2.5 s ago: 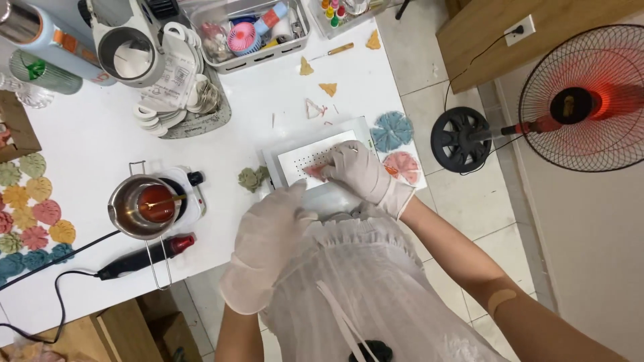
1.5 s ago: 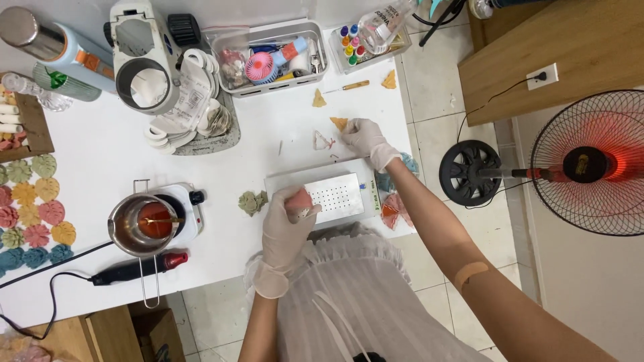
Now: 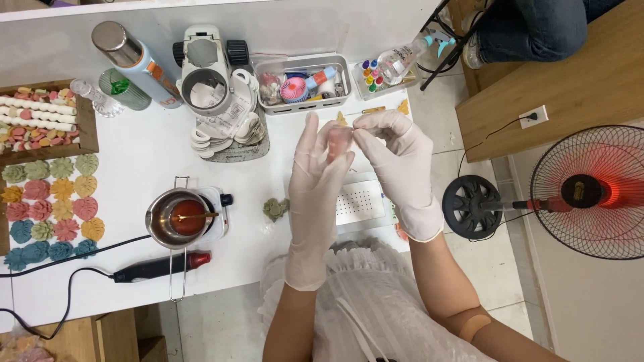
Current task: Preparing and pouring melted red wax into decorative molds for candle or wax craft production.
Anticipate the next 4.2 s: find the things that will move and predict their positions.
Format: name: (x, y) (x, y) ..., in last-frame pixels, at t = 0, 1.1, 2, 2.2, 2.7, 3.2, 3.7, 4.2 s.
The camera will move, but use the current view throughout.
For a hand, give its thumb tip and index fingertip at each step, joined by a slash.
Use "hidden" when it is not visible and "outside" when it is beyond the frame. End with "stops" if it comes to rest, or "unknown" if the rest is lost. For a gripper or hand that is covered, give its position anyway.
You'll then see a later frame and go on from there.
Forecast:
pink triangular wax piece: (338, 143) (342, 152) (340, 150) (340, 151) (342, 149) (371, 171) (442, 232) (446, 271)
left hand: (341, 159)/(314, 118) (350, 174)/(333, 131) (351, 174)/(334, 132) (352, 174)/(336, 134) (347, 170)/(333, 131) (355, 178)/(365, 155) (421, 231)/(433, 223) (430, 248)/(431, 247)
right hand: (359, 137)/(362, 126) (356, 151)/(363, 138) (353, 153)/(360, 141) (353, 154)/(360, 140) (354, 155)/(364, 136) (366, 202)/(387, 154) (426, 250)/(457, 222) (433, 267)/(456, 265)

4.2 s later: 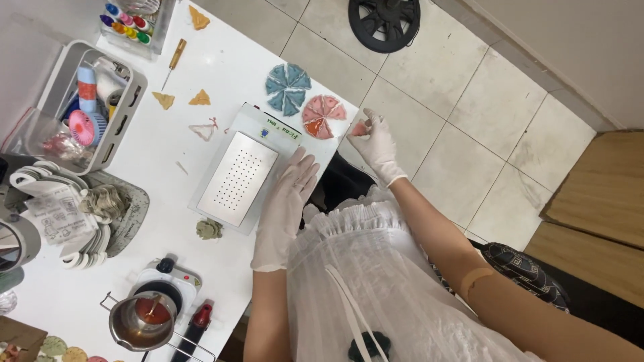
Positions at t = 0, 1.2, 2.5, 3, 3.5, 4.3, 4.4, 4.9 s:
pink triangular wax piece: (359, 130) (337, 130) hidden (294, 138) stops
pink triangular wax piece: (324, 130) (324, 130) (272, 167) (218, 189) (214, 200) (178, 222) (184, 219) (187, 209)
left hand: (291, 168)/(303, 153) (300, 173)/(309, 161) (215, 222)/(218, 204) (207, 249)/(197, 237) (235, 202)/(187, 191) (198, 216)/(158, 216) (203, 215)/(165, 212) (199, 215)/(147, 210)
right hand: (349, 136)/(366, 111) (336, 135)/(355, 123) (280, 169)/(290, 173) (213, 193)/(219, 173) (196, 107)/(192, 101) (185, 122)/(185, 120) (187, 124)/(186, 120) (168, 138)/(156, 134)

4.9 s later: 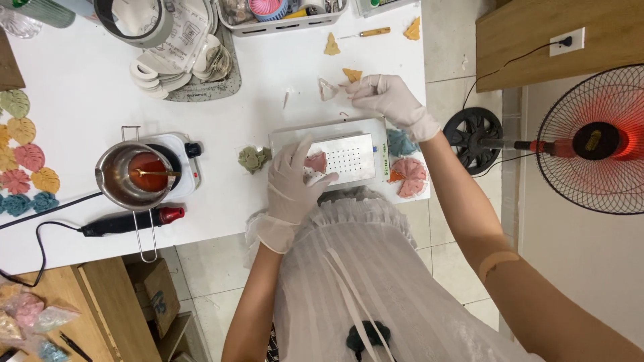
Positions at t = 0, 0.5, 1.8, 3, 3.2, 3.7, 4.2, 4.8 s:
tiny pink wax scrap: (343, 86) (333, 149) (335, 154) (134, 203) (116, 205) (108, 212) (100, 217) (147, 228)
left hand: (333, 176)/(310, 137) (332, 158)/(324, 148) (332, 169)/(323, 151) (129, 218)/(90, 217) (111, 216)/(63, 217) (111, 218)/(66, 220) (105, 230)/(39, 227) (134, 245)/(81, 241)
right hand: (355, 104)/(350, 93) (340, 159)/(345, 152) (345, 156)/(339, 152) (157, 189)/(161, 190) (138, 192)/(143, 194) (132, 204)/(131, 204) (133, 206)/(126, 205) (182, 213)/(177, 211)

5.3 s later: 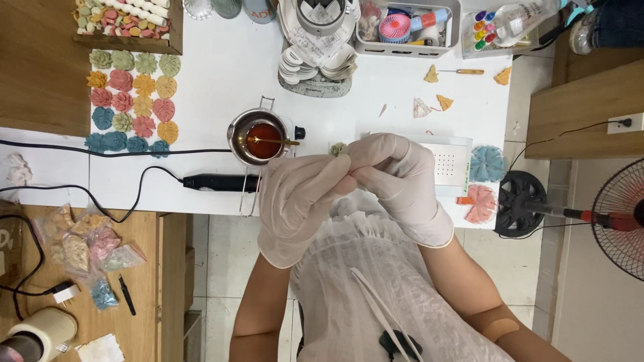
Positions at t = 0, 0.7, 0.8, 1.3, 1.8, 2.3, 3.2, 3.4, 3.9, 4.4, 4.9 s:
pink triangular wax piece: (414, 164) (414, 164) (414, 164) (414, 164) (414, 164) (403, 161) (424, 148) stops
tiny pink wax scrap: (350, 173) (394, 136) (406, 125) (411, 128) (447, 119) (453, 148) (441, 141) (441, 141) hidden hidden hidden
left hand: (358, 181)/(345, 159) (386, 129)/(399, 105) (396, 120)/(414, 97) (414, 115)/(430, 95) (410, 143)/(391, 101) (401, 173)/(400, 150) (426, 166)/(428, 129) (426, 165)/(428, 129) (425, 164)/(429, 130) (427, 165)/(433, 130) (432, 166)/(437, 130)
right hand: (357, 174)/(358, 164) (394, 147)/(406, 138) (401, 138)/(416, 128) (417, 134)/(425, 112) (451, 129)/(456, 106) (463, 149)/(461, 142) (445, 156)/(450, 146) stops

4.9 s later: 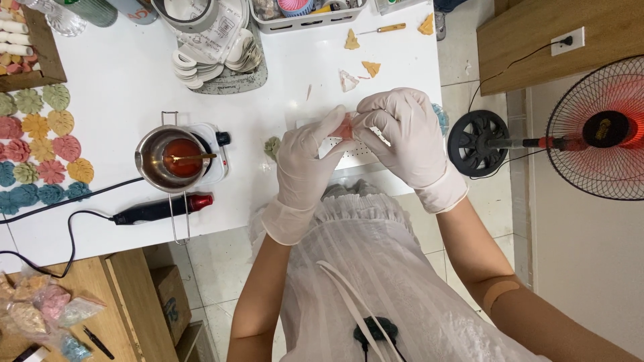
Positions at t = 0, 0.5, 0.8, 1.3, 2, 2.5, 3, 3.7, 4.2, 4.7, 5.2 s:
pink triangular wax piece: (343, 129) (339, 128) (337, 129) (337, 136) (348, 138) (333, 139) (333, 139) (333, 139) (333, 139) (373, 158) (389, 193)
left hand: (354, 144)/(341, 109) (348, 146)/(335, 108) (345, 147)/(335, 111) (341, 147)/(342, 118) (302, 138)/(247, 79) (225, 88)/(209, 70) (202, 69)/(226, 44) (433, 254)/(415, 241) (299, 190)/(295, 184) (323, 169)/(325, 159) (373, 215)/(378, 207)
right hand: (359, 135)/(362, 125) (360, 141)/(363, 115) (358, 154)/(358, 103) (351, 158)/(353, 117) (352, 151)/(354, 127) (297, 194)/(315, 167) (254, 229)/(261, 225) (368, 137)/(366, 88) (336, 156)/(324, 116) (360, 175)/(378, 158) (370, 192)/(379, 198)

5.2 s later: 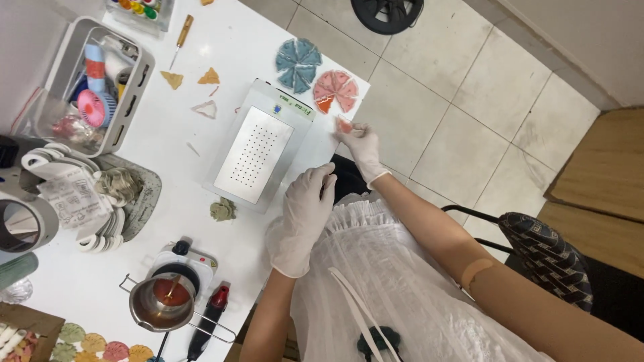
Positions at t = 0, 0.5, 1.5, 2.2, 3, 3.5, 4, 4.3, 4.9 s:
pink triangular wax piece: (344, 127) (344, 112) (337, 109) (343, 104) stops
circle of blue wax wedges: (298, 64) (298, 64) (298, 64) (298, 64) (308, 56) (306, 59) (304, 57) (307, 55) (313, 67)
left hand: (332, 179)/(329, 167) (326, 180)/(323, 168) (325, 178)/(321, 166) (321, 179)/(316, 168) (319, 182)/(309, 172) (319, 180)/(308, 170) (319, 180)/(309, 170) (323, 175)/(313, 165) (293, 79)/(267, 47)
right hand: (338, 135)/(353, 129) (337, 123)/(355, 119) (332, 122)/(333, 122) (346, 117)/(348, 116) (316, 24)/(312, 30) (310, 59)/(315, 19) (311, 94)/(310, 14) (313, 90)/(316, 11) (338, 51)/(330, 41)

